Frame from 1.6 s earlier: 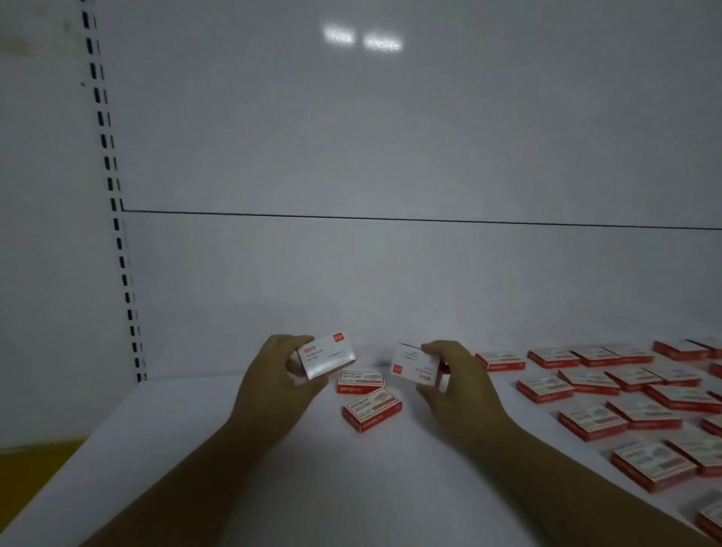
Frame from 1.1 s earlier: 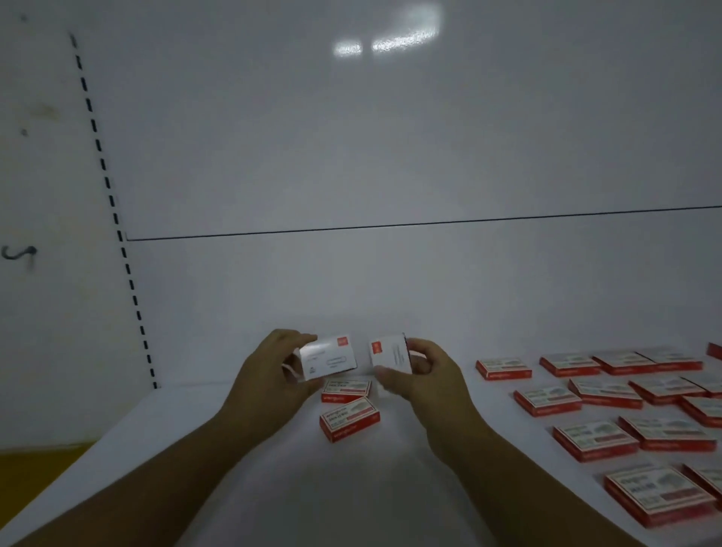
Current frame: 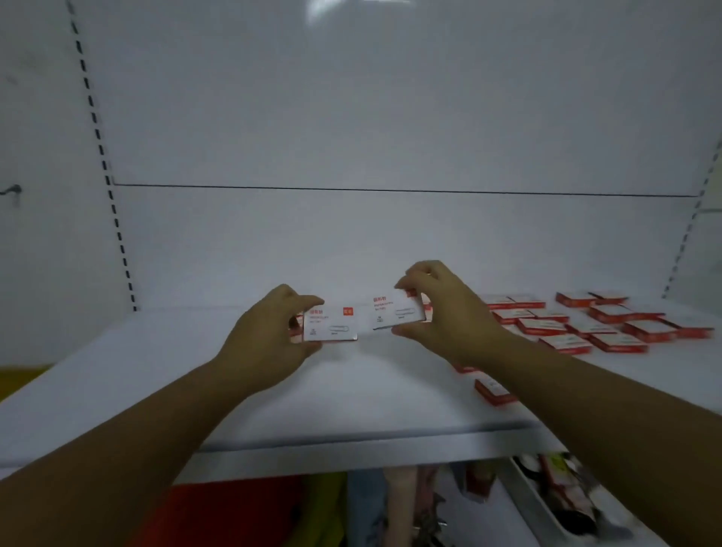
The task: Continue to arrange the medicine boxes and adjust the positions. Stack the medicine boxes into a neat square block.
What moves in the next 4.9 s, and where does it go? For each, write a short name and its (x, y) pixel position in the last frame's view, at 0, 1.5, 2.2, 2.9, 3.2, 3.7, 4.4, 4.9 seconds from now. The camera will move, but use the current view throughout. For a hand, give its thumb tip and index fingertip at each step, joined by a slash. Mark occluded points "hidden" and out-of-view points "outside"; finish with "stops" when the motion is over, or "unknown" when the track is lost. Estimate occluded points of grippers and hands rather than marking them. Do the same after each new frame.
white medicine box with red logo: (331, 323) (718, 344) (713, 352) hidden hidden hidden hidden hidden
white medicine box with red logo: (397, 308) outside hidden hidden hidden hidden hidden hidden
red and white printed box: (291, 327) (291, 327) (291, 327) (291, 327) (291, 327) (274, 327) (363, 320) (543, 324)
red and white printed box: (290, 314) (290, 314) (290, 314) (290, 314) (290, 314) (291, 313) (420, 302) (619, 304)
left hand: (323, 343)/(321, 299) (715, 351)/(685, 327) (590, 314)/(550, 282) (309, 365)/(290, 338) (287, 335)/(278, 312) (274, 332)/(272, 318) (364, 333)/(362, 308) (551, 334)/(539, 305)
right hand: (389, 329)/(393, 288) outside (645, 309)/(621, 282) (367, 328)/(353, 301) (329, 305)/(310, 291) (300, 316)/(303, 307) (424, 310)/(411, 284) (614, 316)/(597, 283)

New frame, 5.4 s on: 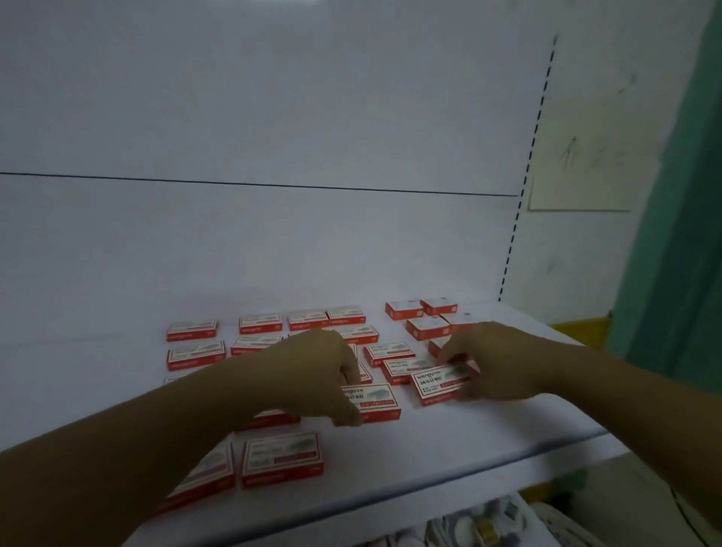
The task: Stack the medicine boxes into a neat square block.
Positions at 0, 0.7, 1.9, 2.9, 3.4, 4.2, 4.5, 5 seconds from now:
red and white printed box: (370, 403) (371, 423) stops
red and white printed box: (443, 382) (439, 396) hidden hidden hidden hidden hidden hidden
red and white printed box: (261, 324) (261, 324) (237, 322) (230, 314) stops
red and white printed box: (196, 355) (196, 355) (196, 355) (203, 343) (195, 337) (196, 336) (195, 336) (184, 325)
red and white printed box: (256, 344) (256, 344) (256, 344) (256, 344) (238, 333) (240, 332) (240, 331) (234, 327)
red and white printed box: (334, 352) (331, 351) hidden (312, 347) stops
left hand: (368, 413)/(364, 382) (191, 362)/(194, 362) (192, 327)/(187, 322) (199, 351)/(200, 324) (204, 343)/(194, 327) (197, 344)/(191, 325) (194, 344)/(188, 325) (208, 344)/(213, 328)
right hand: (438, 392)/(425, 363) (325, 354)/(318, 332) (240, 322)/(240, 316) (240, 357)/(232, 317) (231, 341)/(226, 323) (242, 340)/(245, 322) (240, 342)/(240, 318) (222, 280)/(231, 285)

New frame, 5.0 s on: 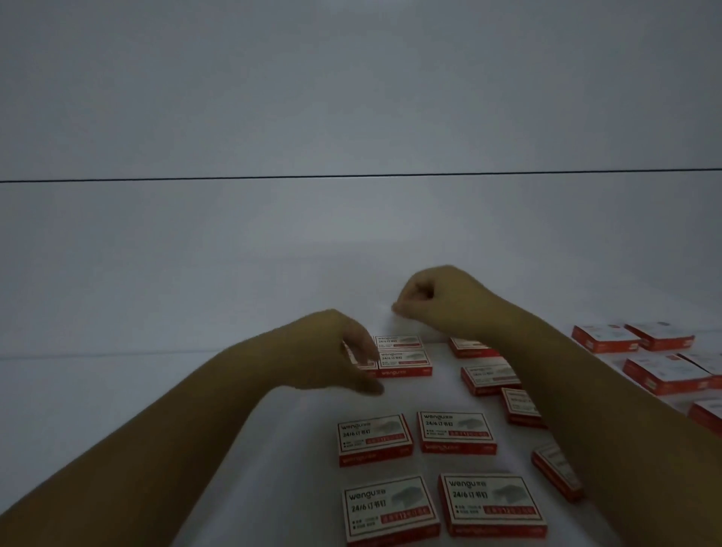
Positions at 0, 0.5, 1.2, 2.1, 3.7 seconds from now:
red and white printed box: (375, 439) (375, 431) (349, 385) (352, 383) (358, 385)
red and white printed box: (456, 431) (456, 431) (406, 383) stops
red and white printed box: (389, 510) (389, 510) (389, 510) (389, 510) (353, 424)
red and white printed box: (491, 503) (491, 503) (491, 503) (491, 503) (419, 424)
left hand: (383, 386)/(379, 361) (377, 440)/(374, 406) (350, 390)/(332, 362) (362, 389)/(327, 320) (357, 438)/(350, 401)
right hand: (389, 301)/(397, 307) (414, 393)/(418, 374) (406, 387)/(403, 365) (409, 392)/(413, 340) (407, 428)/(387, 409)

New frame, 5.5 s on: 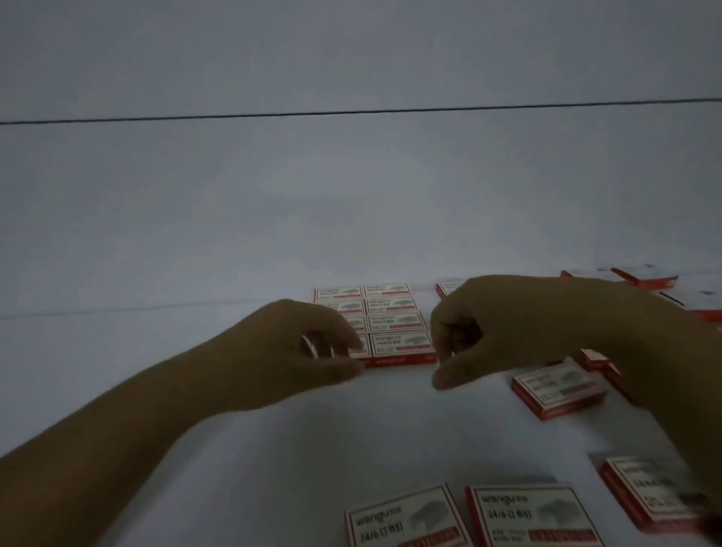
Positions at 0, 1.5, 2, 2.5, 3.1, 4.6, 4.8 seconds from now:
red and white printed box: (406, 521) (339, 376) stops
red and white printed box: (532, 517) hidden (409, 370) stops
red and white printed box: (449, 288) (449, 288) (449, 288) (476, 284) (400, 240) (337, 284) (337, 285)
red and white printed box: (510, 281) (510, 281) (510, 282) (511, 283) (471, 262) (384, 281) (384, 281)

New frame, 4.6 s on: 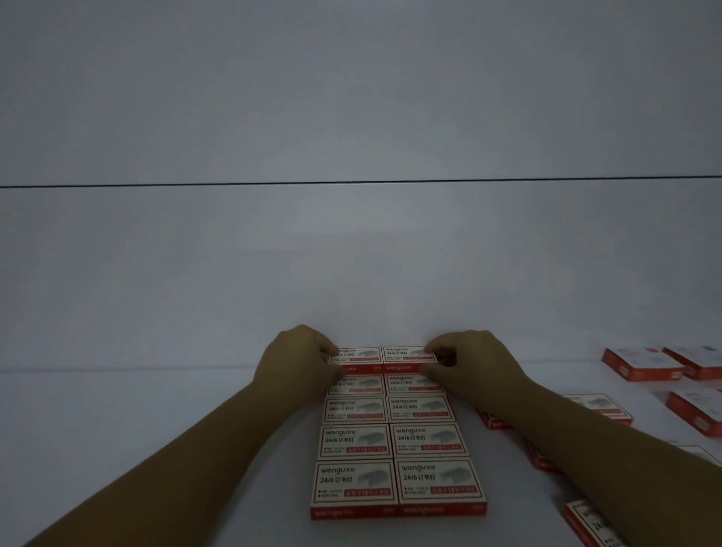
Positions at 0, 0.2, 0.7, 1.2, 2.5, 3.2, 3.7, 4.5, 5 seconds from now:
red and white printed box: (495, 420) (495, 420) (495, 420) (517, 406) (355, 377) stops
red and white printed box: (598, 407) (598, 407) (594, 411) (589, 414) (415, 379) stops
red and white printed box: (541, 456) (541, 456) (541, 456) (541, 456) (541, 456) (541, 456) (541, 456) (359, 376) (354, 405)
red and white printed box: (681, 467) (681, 467) (681, 467) (681, 467) hidden hidden (681, 472) (475, 399) (423, 403)
left hand: (351, 364)/(339, 347) (343, 361)/(338, 347) (355, 314)/(360, 306) (513, 417)/(511, 373) (350, 386)/(342, 375) (335, 364)/(331, 373) (548, 449)/(553, 403) (350, 392)/(355, 372) (349, 416)/(342, 389)
right hand: (416, 361)/(419, 356) (418, 359)/(420, 357) (465, 292)/(458, 319) (612, 425)/(572, 405) (423, 385)/(427, 365) (428, 378)/(422, 377) (678, 458)/(614, 428) (480, 400)/(473, 390) (422, 409)/(416, 375)

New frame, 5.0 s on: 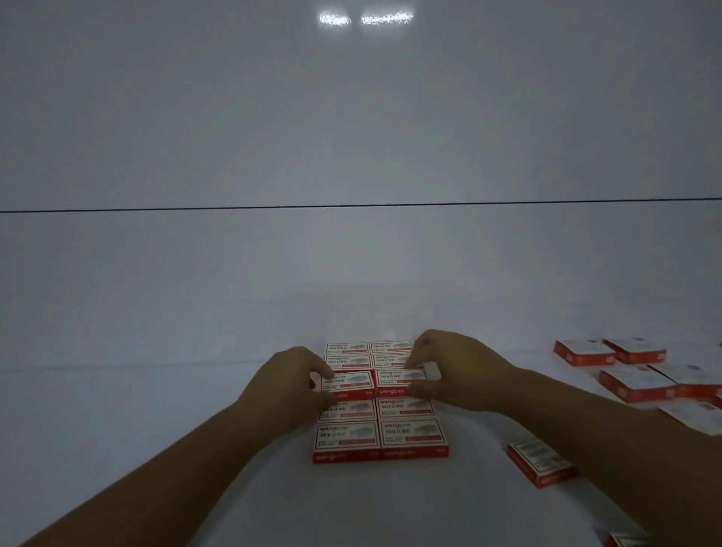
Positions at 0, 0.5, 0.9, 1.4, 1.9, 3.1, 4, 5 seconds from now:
red and white printed box: (543, 460) (543, 460) (543, 460) (555, 455) (435, 377) (347, 404) (348, 404) (358, 410)
red and white printed box: hidden hidden hidden (643, 456) (513, 400) (406, 402) (406, 401) (417, 405)
left hand: (342, 393)/(337, 373) (340, 389)/(337, 364) (338, 373)/(324, 344) (575, 466)/(550, 416) (439, 392)/(443, 362) (338, 414)/(338, 357) (346, 416)/(355, 393) (592, 506)/(588, 445)
right hand: (401, 384)/(397, 360) (404, 385)/(404, 367) (431, 374)/(430, 353) (648, 446)/(613, 412) (520, 411)/(511, 395) (412, 411)/(423, 395) (407, 412)/(410, 381) (587, 459)/(558, 420)

